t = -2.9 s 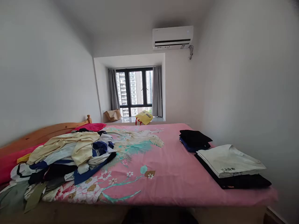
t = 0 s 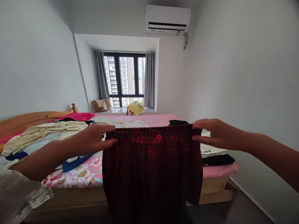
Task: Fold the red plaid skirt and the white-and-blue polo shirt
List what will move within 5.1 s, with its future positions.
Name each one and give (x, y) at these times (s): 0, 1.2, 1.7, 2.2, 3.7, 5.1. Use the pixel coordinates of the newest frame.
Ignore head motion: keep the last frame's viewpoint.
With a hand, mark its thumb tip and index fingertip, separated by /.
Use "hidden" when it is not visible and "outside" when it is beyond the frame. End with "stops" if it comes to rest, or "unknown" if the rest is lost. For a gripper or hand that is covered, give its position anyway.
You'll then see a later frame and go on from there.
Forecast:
red plaid skirt: (152, 174) (144, 154) (113, 141) (136, 140) (132, 156) (147, 170)
left hand: (116, 140)/(110, 140) (124, 124)/(119, 129) unknown
right hand: (194, 137)/(195, 137) (171, 121)/(170, 125) (132, 155)/(132, 155) (148, 148)/(146, 150) (158, 151)/(158, 149) (163, 151)/(165, 151)

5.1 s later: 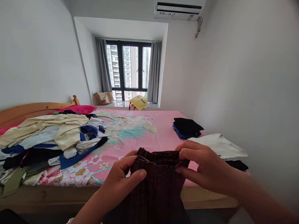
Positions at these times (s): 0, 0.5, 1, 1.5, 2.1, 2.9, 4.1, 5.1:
red plaid skirt: (156, 196) (169, 208) outside (167, 191) (167, 190) (165, 164) (138, 163) (142, 160)
left hand: (146, 172)/(149, 171) (156, 181)/(166, 175) (156, 176)/(157, 162) (149, 160)/(147, 134) (141, 194)/(144, 181) (129, 169)/(133, 169) (119, 191)/(123, 187) (125, 161)/(126, 161)
right hand: (179, 168)/(180, 168) (196, 170)/(186, 162) (157, 177)/(161, 163) (159, 124)/(168, 118) (171, 132)/(175, 122) (179, 120)/(180, 121) (168, 156)/(171, 162) (171, 153)/(174, 160)

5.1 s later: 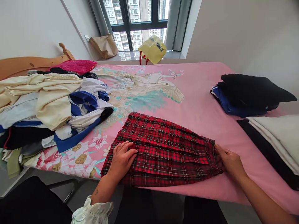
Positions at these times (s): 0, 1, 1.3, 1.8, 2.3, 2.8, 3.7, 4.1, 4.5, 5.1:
red plaid skirt: (161, 151) (155, 148) (152, 151) (152, 154) (154, 155) (157, 149) (156, 150) (158, 154) stops
left hand: (134, 153)/(136, 152) (152, 173)/(155, 165) (153, 191)/(157, 183) (142, 223)/(145, 214) unknown
right hand: (215, 146)/(218, 155) (218, 143)/(218, 153) (215, 146)/(218, 157) (212, 150)/(213, 155) (215, 159)/(210, 154) (216, 156)/(210, 148) (212, 152)/(207, 149) (210, 154)/(206, 152) stops

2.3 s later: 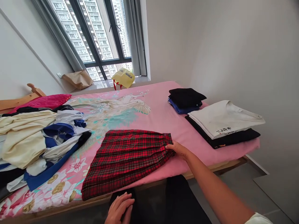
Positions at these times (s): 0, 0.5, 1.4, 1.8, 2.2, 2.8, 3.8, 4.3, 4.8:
red plaid skirt: (126, 159) (127, 152) (129, 155) (131, 158) stops

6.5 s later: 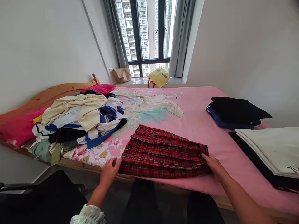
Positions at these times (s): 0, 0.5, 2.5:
left hand: (121, 159)/(118, 159) (149, 156)/(148, 146) (163, 190)/(170, 187)
right hand: (201, 154)/(198, 155) (201, 154)/(200, 156) (177, 150)/(179, 149)

